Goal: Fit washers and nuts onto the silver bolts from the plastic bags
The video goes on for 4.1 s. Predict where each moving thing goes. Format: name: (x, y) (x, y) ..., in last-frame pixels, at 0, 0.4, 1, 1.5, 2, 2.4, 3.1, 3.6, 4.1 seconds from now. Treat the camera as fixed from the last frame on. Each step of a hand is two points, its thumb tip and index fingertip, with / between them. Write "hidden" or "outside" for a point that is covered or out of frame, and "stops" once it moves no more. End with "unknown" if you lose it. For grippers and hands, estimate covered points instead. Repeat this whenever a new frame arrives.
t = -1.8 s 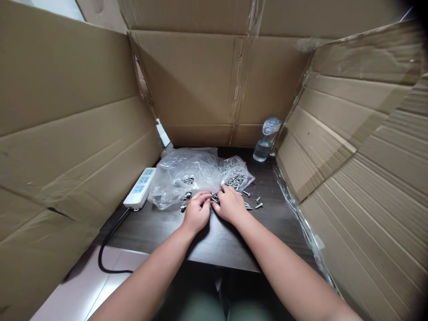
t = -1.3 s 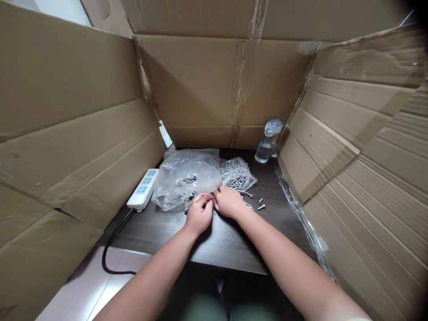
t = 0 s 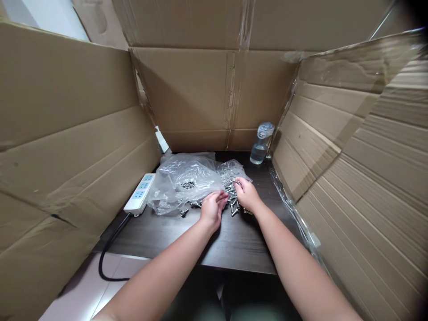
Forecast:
handful of silver bolts: (224, 197) (216, 198) (211, 199) (210, 202) (213, 203) hidden hidden (224, 218) (221, 212)
left hand: (220, 193)/(223, 192) (220, 188)/(230, 189) (218, 194)/(216, 195) (211, 192)/(213, 191) (213, 194)/(215, 192) (223, 197)/(224, 198) unknown
right hand: (235, 185)/(231, 184) (221, 202)/(218, 199) (233, 213)/(231, 204) (220, 207)/(222, 204) (225, 204)/(230, 206) (218, 202)/(224, 209) (200, 192)/(196, 195) (210, 200)/(213, 194) (199, 182)/(199, 178)

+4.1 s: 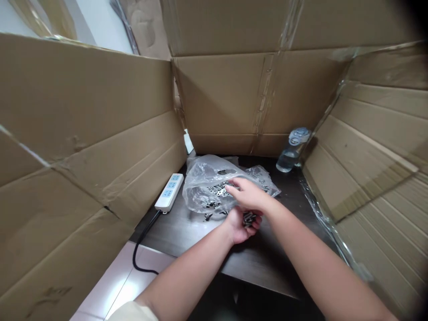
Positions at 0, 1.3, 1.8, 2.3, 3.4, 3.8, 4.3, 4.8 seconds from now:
handful of silver bolts: (249, 218) (247, 216) (216, 215) (219, 215) hidden hidden hidden (222, 219)
silver bolt: hidden (256, 206) (226, 203) (226, 203) (221, 200) (225, 200) stops
left hand: (253, 208)/(257, 212) (258, 205)/(254, 210) (223, 202)/(227, 204) (224, 201)/(228, 203) (223, 201)/(225, 210) (225, 202)/(227, 209) (224, 200)/(226, 210) (226, 200)/(228, 205)
right hand: (227, 186)/(226, 181) (257, 207)/(254, 210) unknown

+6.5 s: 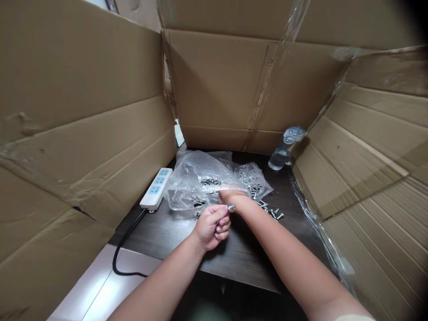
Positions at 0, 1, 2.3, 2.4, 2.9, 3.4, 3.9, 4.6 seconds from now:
left hand: (229, 208)/(229, 214) (236, 214)/(239, 212) (234, 212)/(237, 218) (235, 213)/(237, 219) (234, 211)/(237, 214) stops
right hand: (220, 202)/(221, 205) (243, 212)/(239, 209) (244, 214)/(240, 205) (244, 214)/(240, 210) (243, 216)/(239, 206) (244, 215)/(240, 206) (243, 216)/(240, 204) (243, 203)/(243, 218)

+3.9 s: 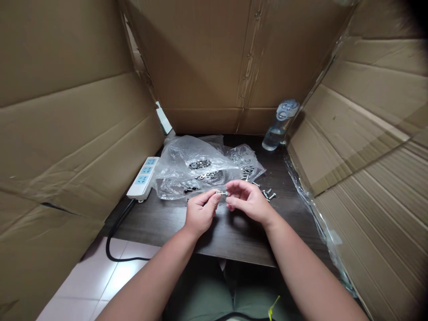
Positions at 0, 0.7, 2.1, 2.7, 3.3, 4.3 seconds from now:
left hand: (220, 196)/(224, 197) (221, 196)/(224, 198) (220, 195)/(220, 204) (220, 195)/(221, 203) (220, 194)/(220, 202) (228, 197)/(230, 203)
right hand: (227, 200)/(226, 188) (228, 187)/(230, 201) (226, 200)/(225, 192) (224, 194)/(226, 202) (227, 187)/(227, 202) (227, 189)/(228, 195)

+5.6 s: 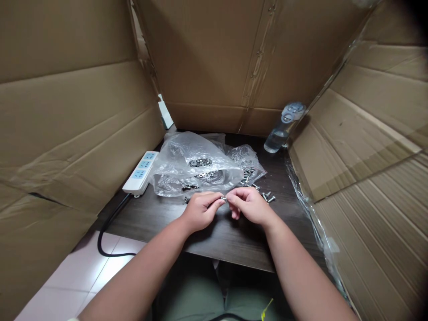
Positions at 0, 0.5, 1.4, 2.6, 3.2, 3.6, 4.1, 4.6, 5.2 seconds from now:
left hand: (224, 202)/(227, 208) (225, 201)/(224, 208) (224, 200)/(221, 209) (222, 196)/(223, 204) (222, 196)/(225, 200) (221, 196)/(223, 197) stops
right hand: (226, 196)/(228, 205) (229, 192)/(230, 204) (228, 191)/(230, 205) (226, 199)/(226, 193) (226, 200)/(226, 193) (224, 196)/(224, 203) (226, 194)/(225, 206) (224, 199)/(223, 200) (224, 201)/(226, 199)

